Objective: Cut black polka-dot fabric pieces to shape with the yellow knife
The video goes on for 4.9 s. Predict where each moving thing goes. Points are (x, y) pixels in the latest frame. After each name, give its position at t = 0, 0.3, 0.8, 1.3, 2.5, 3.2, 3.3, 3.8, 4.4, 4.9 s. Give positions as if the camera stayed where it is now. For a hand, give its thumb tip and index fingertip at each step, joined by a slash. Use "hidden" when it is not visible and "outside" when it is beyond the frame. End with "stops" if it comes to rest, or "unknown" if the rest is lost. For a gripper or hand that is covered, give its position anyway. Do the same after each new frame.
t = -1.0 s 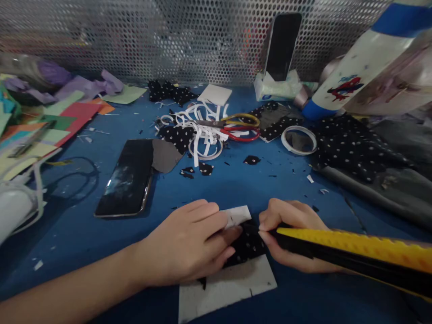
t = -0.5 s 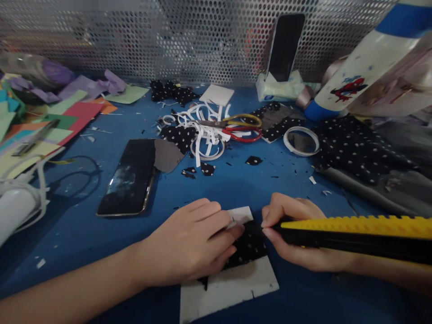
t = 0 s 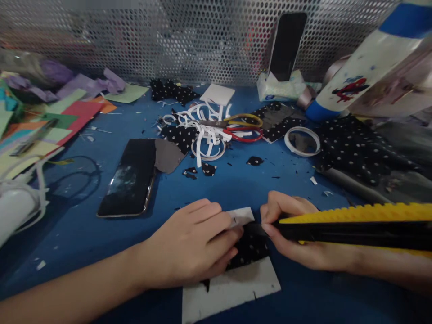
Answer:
yellow utility knife: (354, 229) (360, 213) (295, 173) (327, 207) (303, 181) (278, 179) (286, 186) (306, 183) (305, 175) (259, 165)
left hand: (235, 243)/(243, 232) (224, 228)/(242, 223) unknown
right hand: (265, 226)/(276, 227) (258, 228)/(269, 227) (256, 227)/(267, 231) (243, 204)/(257, 218) (249, 205)/(265, 212) (234, 200)/(248, 204) (238, 205)/(253, 213) (247, 195)/(265, 201) (248, 192)/(266, 197) (236, 185)/(238, 176)

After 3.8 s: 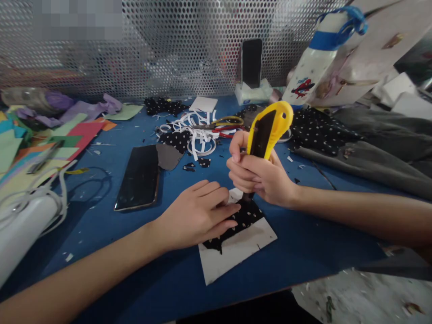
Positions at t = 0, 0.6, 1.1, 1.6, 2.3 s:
yellow utility knife: (264, 141) (263, 137) (239, 143) stops
right hand: (232, 162)/(241, 158) (232, 160)/(242, 156) (225, 162)/(225, 153) (224, 163)/(226, 154) (223, 159)/(226, 150)

